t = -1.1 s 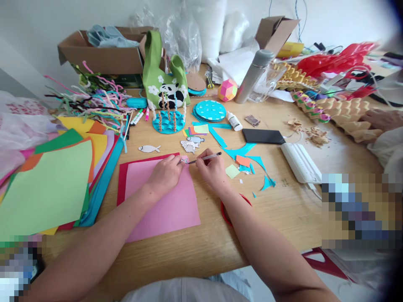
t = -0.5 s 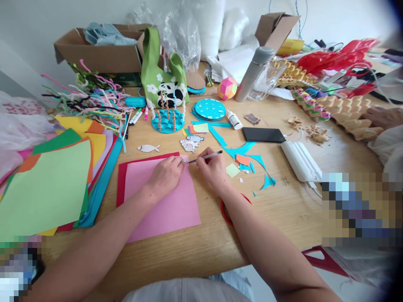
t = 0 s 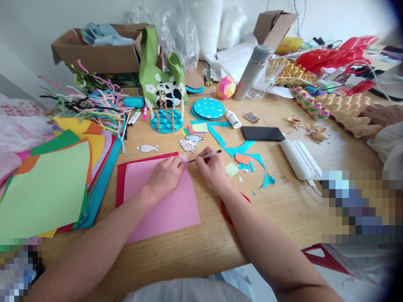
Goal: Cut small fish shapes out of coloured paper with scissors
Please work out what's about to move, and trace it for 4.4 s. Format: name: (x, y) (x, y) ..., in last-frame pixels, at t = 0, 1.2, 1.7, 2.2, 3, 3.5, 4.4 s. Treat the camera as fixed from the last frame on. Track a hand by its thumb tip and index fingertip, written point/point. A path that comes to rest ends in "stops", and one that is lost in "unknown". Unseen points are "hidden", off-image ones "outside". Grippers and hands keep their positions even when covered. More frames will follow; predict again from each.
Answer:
pen: (205, 156) (205, 156) (214, 154) (217, 155) (220, 154) (222, 155) (200, 168)
small white paper template: (183, 159) (184, 158) (181, 161) (180, 160) (177, 154) (187, 144) hidden
left hand: (181, 167)/(184, 165) (182, 166)/(183, 166) (172, 164)/(183, 160) (175, 163)/(177, 161) (173, 154)/(172, 160) (181, 143)/(182, 146) (188, 220)/(190, 200)
right hand: (199, 159)/(199, 162) (200, 158)/(199, 161) (206, 151)/(204, 152) (209, 151)/(206, 152) (211, 152)/(208, 153) (213, 150)/(210, 151) (205, 162)/(196, 156)

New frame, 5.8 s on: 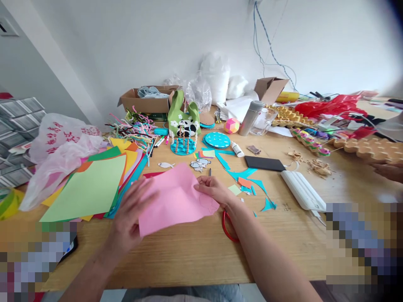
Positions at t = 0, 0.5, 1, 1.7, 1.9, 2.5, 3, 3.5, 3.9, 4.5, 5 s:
pink paper sheet: (176, 198) (176, 162) (163, 160) (137, 157) (133, 158) (138, 158) (145, 161) (146, 161) (146, 161) (149, 161) (153, 162)
red-handled scissors: (227, 225) (227, 225) (227, 225) (176, 206) (170, 211) (175, 207) (178, 203) (177, 202) (178, 202) (179, 201) (181, 199)
left hand: (154, 213)/(154, 192) (178, 193)/(180, 179) (163, 179)/(164, 175) (143, 171)/(145, 162) (139, 170)/(140, 162) (142, 171)/(147, 164) (150, 173)/(155, 167) (149, 173)/(155, 167) (157, 175)/(153, 166) (158, 176)/(155, 168) (160, 179)/(158, 172)
right hand: (194, 187)/(196, 188) (203, 172)/(203, 171) (234, 216)/(238, 218) (167, 215)/(176, 212) (157, 209)/(170, 212) (164, 202)/(176, 210) (168, 198)/(176, 207) (167, 198)/(179, 206) (169, 196)/(179, 205) (170, 195)/(180, 203) (171, 194)/(181, 203)

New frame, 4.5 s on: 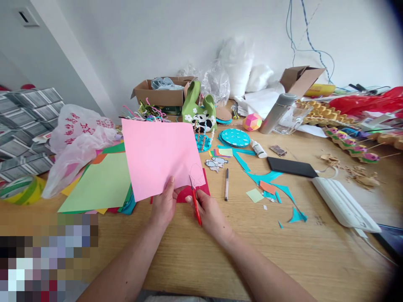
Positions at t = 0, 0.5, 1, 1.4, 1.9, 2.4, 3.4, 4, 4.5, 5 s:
pink paper sheet: (162, 157) (167, 158) (170, 159) (171, 159) (173, 160) (174, 160) (184, 159) (187, 161) (190, 162) (192, 162)
red-handled scissors: (196, 204) (198, 202) (199, 200) (199, 200) (200, 199) (202, 198) (241, 208) (239, 209) (237, 209) (234, 207)
left hand: (174, 175)/(170, 166) (176, 178)/(173, 169) (178, 179)/(176, 171) (179, 180)/(176, 172) (181, 181)/(177, 173) (182, 182)/(177, 173) (181, 180)/(180, 169) (184, 183)/(181, 171) (188, 186)/(184, 172) (187, 185)/(182, 169)
right hand: (186, 196)/(196, 206) (187, 195)/(197, 205) (188, 193)/(196, 204) (188, 194)/(197, 205) (189, 192)/(195, 203) (190, 190)/(196, 201) (226, 211)/(246, 217) (225, 213)/(247, 213) (223, 214)/(243, 214) (220, 212)/(241, 212)

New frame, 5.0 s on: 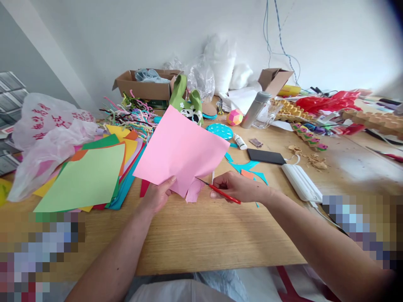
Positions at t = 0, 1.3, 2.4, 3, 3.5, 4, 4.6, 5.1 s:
pink paper sheet: (181, 154) (182, 155) (152, 146) (147, 147) (146, 150) (148, 152) (154, 152) (154, 150)
red-handled scissors: (220, 191) (218, 193) (216, 232) stops
left hand: (177, 176)/(171, 161) (179, 176)/(175, 164) (163, 166)/(159, 156) (161, 165)/(157, 156) (159, 164)/(156, 157) (159, 163)/(153, 155) (161, 164)/(155, 156) (162, 165)/(157, 157)
right hand: (208, 197)/(226, 196) (207, 198)/(224, 197) (196, 205)/(191, 203) (196, 198)/(192, 200) (220, 146)/(220, 143) unknown

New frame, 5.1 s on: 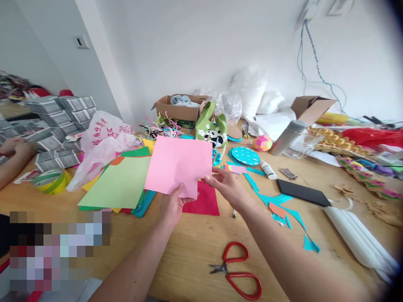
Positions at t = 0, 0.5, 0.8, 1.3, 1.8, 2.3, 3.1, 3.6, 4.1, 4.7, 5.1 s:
pink paper sheet: (179, 166) (191, 179) (170, 187) (108, 174) (112, 178) (118, 183) stops
white paper fish template: hidden hidden hidden (190, 173) (190, 173) (190, 173) (190, 173) (192, 175) (191, 176) (207, 172) (209, 189)
red paper sheet: (203, 200) (203, 200) (203, 200) (203, 200) (203, 200) (194, 203) stops
left hand: (187, 183)/(182, 174) (148, 182)/(163, 180) (147, 193)/(144, 184) (100, 190)/(89, 178) unknown
right hand: (203, 177)/(201, 173) (217, 177)/(212, 174) (213, 178)/(207, 169) (247, 187)/(242, 188) (211, 226)/(207, 206) (213, 220)/(211, 217) (200, 178)/(197, 175) (200, 178)/(199, 177) (196, 179)/(196, 176) (209, 177)/(210, 181) (215, 191)/(213, 190)

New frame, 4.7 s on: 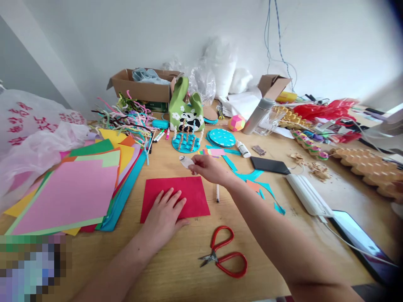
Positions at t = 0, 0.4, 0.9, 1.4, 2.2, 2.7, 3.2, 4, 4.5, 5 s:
white paper fish template: (187, 163) (191, 180) (189, 185) (190, 183) (197, 166) (196, 166) (191, 176) (190, 181) stops
left hand: (188, 220)/(186, 201) (187, 215)/(184, 204) (194, 206)/(190, 197) (192, 202)/(190, 195) (192, 202)/(195, 201) (196, 207)/(196, 200) (195, 206)/(194, 196) (194, 207)/(192, 192) stops
right hand: (190, 167)/(191, 171) (197, 180)/(195, 179) (200, 181)/(195, 178) (201, 186)/(196, 181) (205, 177)/(206, 172) (206, 176)/(205, 171) (200, 183)/(199, 180) (198, 187)/(195, 180) (198, 186)/(196, 181) (201, 185)/(198, 182)

